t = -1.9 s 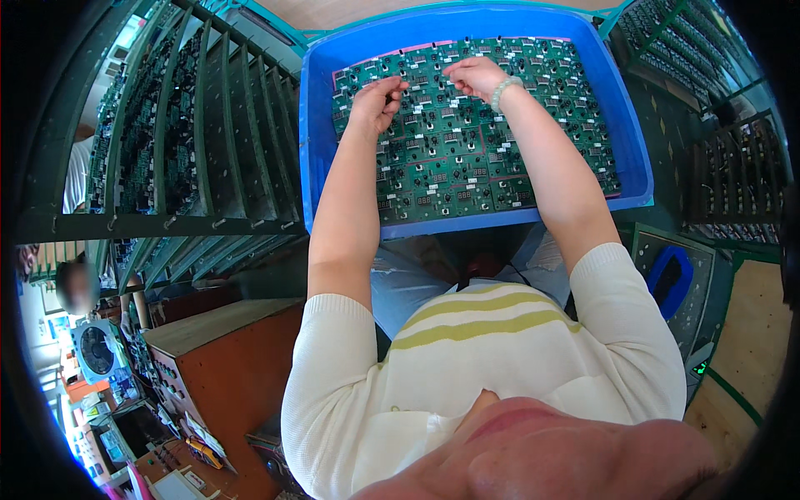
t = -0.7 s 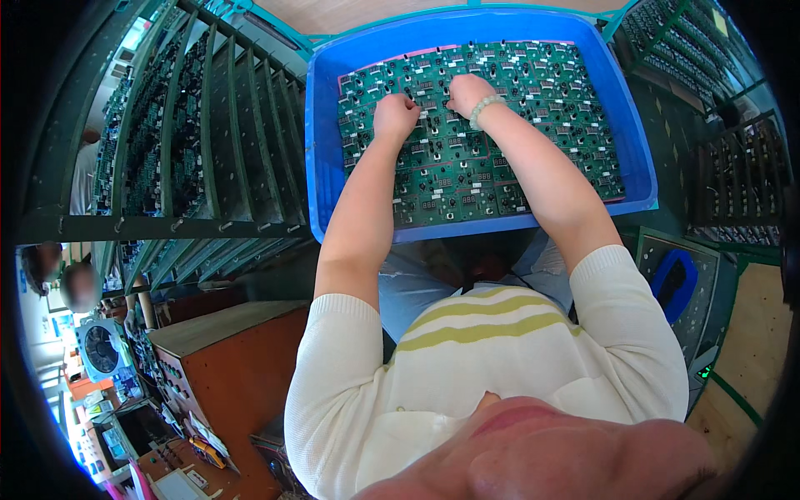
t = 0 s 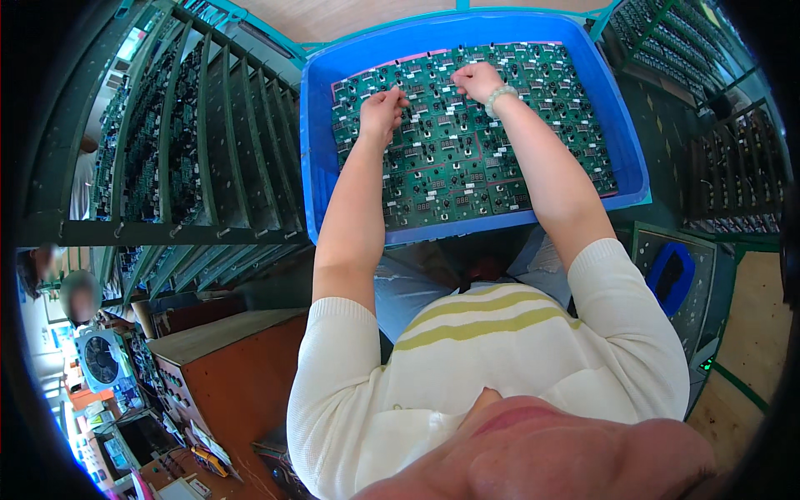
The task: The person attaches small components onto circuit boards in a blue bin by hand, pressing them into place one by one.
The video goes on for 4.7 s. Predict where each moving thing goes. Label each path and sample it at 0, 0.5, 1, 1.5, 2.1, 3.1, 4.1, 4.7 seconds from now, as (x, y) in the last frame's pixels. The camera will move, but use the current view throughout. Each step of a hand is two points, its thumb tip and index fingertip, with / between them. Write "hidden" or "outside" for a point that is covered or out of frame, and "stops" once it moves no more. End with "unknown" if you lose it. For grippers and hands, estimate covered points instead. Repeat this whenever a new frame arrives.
left hand: (404, 91)/(405, 95) (406, 90)/(404, 95) (420, 94)/(414, 95) (421, 95)/(423, 96) (425, 69)/(433, 68) (426, 74)/(429, 81) (415, 85)/(415, 89) (430, 95)/(427, 94)
right hand: (453, 78)/(454, 80) (455, 91)/(452, 88) (457, 88)/(455, 89) (463, 89)/(466, 89) (432, 68)/(429, 66) (433, 76)/(430, 70) (493, 73)/(493, 70) (489, 78)/(490, 74)

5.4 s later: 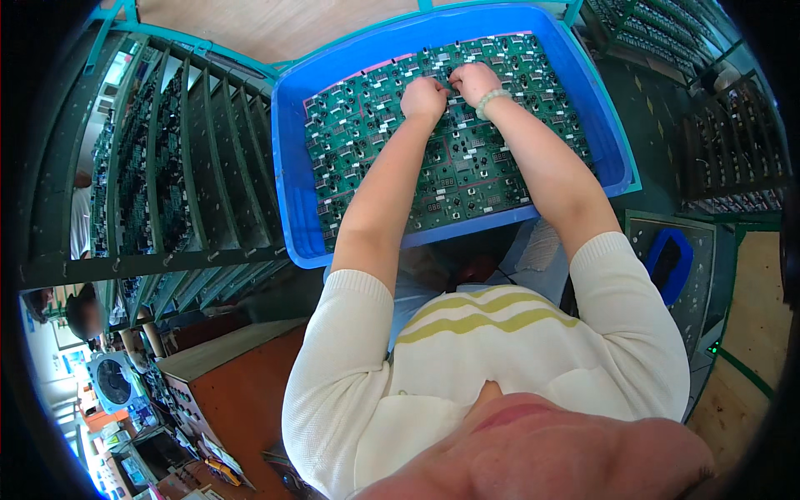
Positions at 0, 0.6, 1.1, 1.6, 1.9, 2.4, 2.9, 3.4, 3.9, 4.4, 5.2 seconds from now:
small black component: hidden hidden (422, 78) (409, 72) (447, 94) (445, 102) (446, 97) (448, 100) (449, 100) (449, 101) (398, 103)
left hand: (450, 94)/(443, 94) (446, 96)/(441, 95) (419, 80)/(427, 78) (379, 81)/(391, 87) (343, 125)/(339, 114) (325, 113)/(336, 111) (327, 108)/(332, 109) (323, 173)/(325, 169) (339, 221)/(338, 215) (342, 226)/(336, 225) (338, 188)/(343, 176)
right hand: (458, 83)/(454, 81) (463, 87)/(457, 83) (431, 80)/(427, 76) (422, 79)/(418, 73) (451, 93)/(449, 91) (448, 97)/(450, 96) (450, 95)/(452, 94) (451, 99)/(455, 95) (451, 99)/(456, 94) (451, 98)/(457, 93) (406, 109)/(405, 104)

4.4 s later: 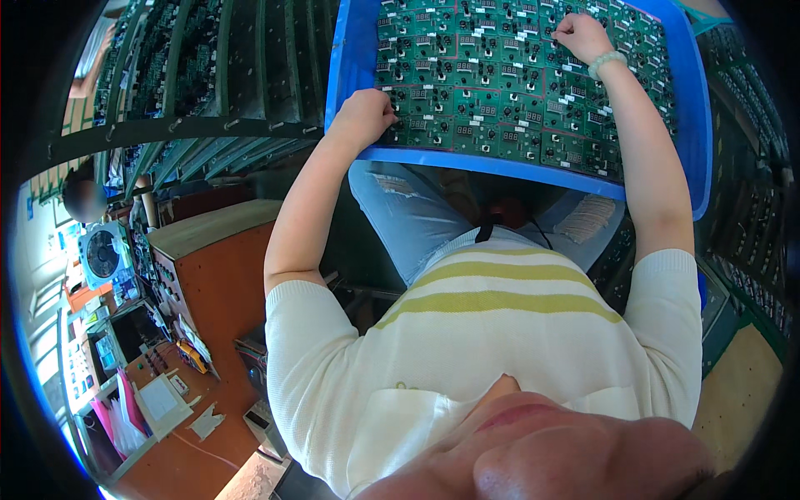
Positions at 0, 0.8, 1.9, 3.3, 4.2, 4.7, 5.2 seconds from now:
small black component: (554, 36) (510, 14) (431, 109) hidden hidden hidden hidden
left hand: (394, 120)/(387, 117) (409, 77)/(418, 66) (379, 107)/(380, 105) (398, 108)/(388, 108) (394, 128)/(384, 118) (390, 123)/(387, 119) (400, 117)/(398, 110)
right hand: (558, 35)/(565, 34) (517, 23)/(517, 18) (440, 110)/(434, 105) (443, 114)/(447, 108) (456, 118)/(462, 115) (462, 122)/(461, 118) (466, 120)/(467, 115)

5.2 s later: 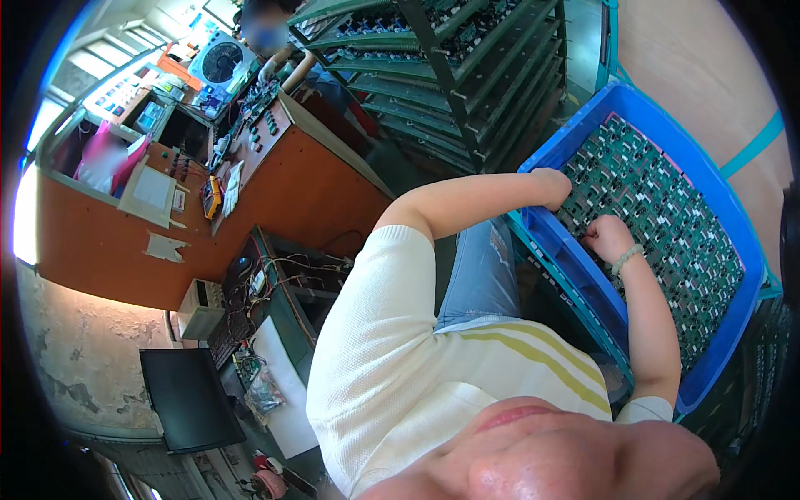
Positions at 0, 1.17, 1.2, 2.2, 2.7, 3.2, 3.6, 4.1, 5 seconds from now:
left hand: (552, 205)/(553, 199) (543, 198)/(544, 199) (543, 198)/(544, 198) (529, 195)/(531, 201) (532, 195)/(534, 196) (531, 194)/(535, 194) (561, 197)/(562, 188) (638, 225)/(637, 218) (627, 208)/(625, 207)
right hand: (589, 243)/(592, 241) (589, 247)/(591, 244) (590, 245)/(592, 243) (580, 247)/(582, 245) (584, 245)/(587, 242) (579, 246)/(585, 241) (619, 230)/(619, 222) outside (668, 373)/(677, 365)

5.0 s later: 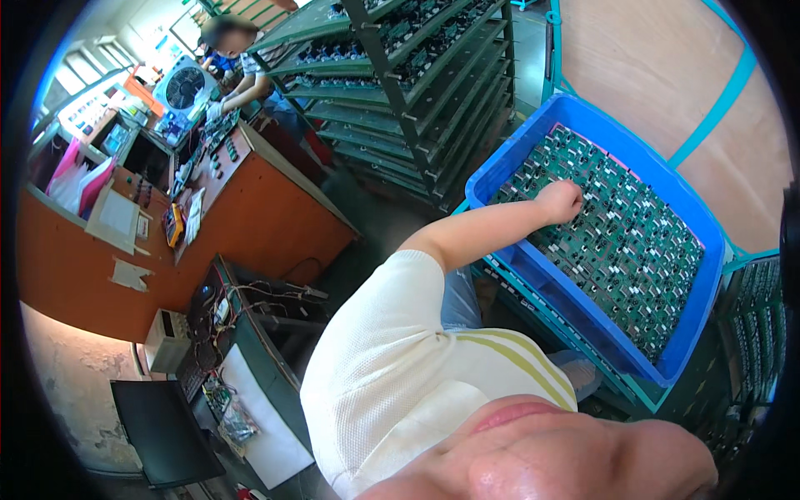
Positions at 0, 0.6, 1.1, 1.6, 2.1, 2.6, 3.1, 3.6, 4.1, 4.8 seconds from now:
handful of small black components: hidden hidden hidden hidden (550, 161) (549, 156) (550, 154) (552, 167) (538, 148) (557, 162)
left hand: (578, 206)/(577, 205) (588, 208)/(585, 205) (604, 177)/(619, 197) (583, 176)/(600, 186) (560, 148)/(568, 152) (559, 149)/(565, 152) (564, 142)/(566, 149) (573, 154)/(573, 166) (549, 141)/(555, 142) (569, 150)/(571, 152)
right hand: (644, 359)/(652, 351) (675, 410)/(680, 391) (666, 206)/(659, 196) (592, 162)/(593, 162) (553, 235)/(552, 229) (530, 242)/(533, 242) (528, 240)/(531, 238) (578, 173)/(582, 169) (542, 219)/(540, 216) (525, 240)/(526, 238)

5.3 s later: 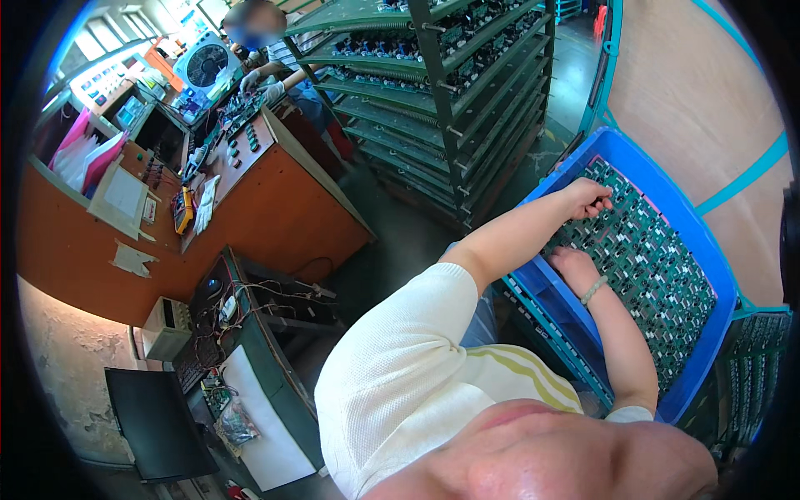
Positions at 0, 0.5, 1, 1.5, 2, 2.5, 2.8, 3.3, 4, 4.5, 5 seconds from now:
handful of small black components: (595, 201) hidden hidden hidden (594, 227) (596, 234) (598, 234) (596, 236) (604, 225) (599, 238) (599, 238)
left hand: (611, 192)/(610, 198) (620, 198)/(611, 206) (628, 225)/(617, 230) (617, 231)/(621, 240) (618, 227)/(616, 234) (619, 239)/(619, 239) (620, 239)/(622, 239) (618, 245)/(619, 244) (620, 228)/(621, 236) (622, 239)/(618, 244) (622, 246)/(619, 248)
right hand: (558, 269)/(555, 267) (589, 246)/(589, 244) (627, 233)/(629, 225) (625, 270)/(625, 263) (595, 302)/(593, 294) (580, 300)/(579, 297) (581, 299)/(581, 296) (585, 297)/(585, 296) (606, 279)/(607, 275) (578, 305)/(580, 304) (580, 302)/(583, 302)

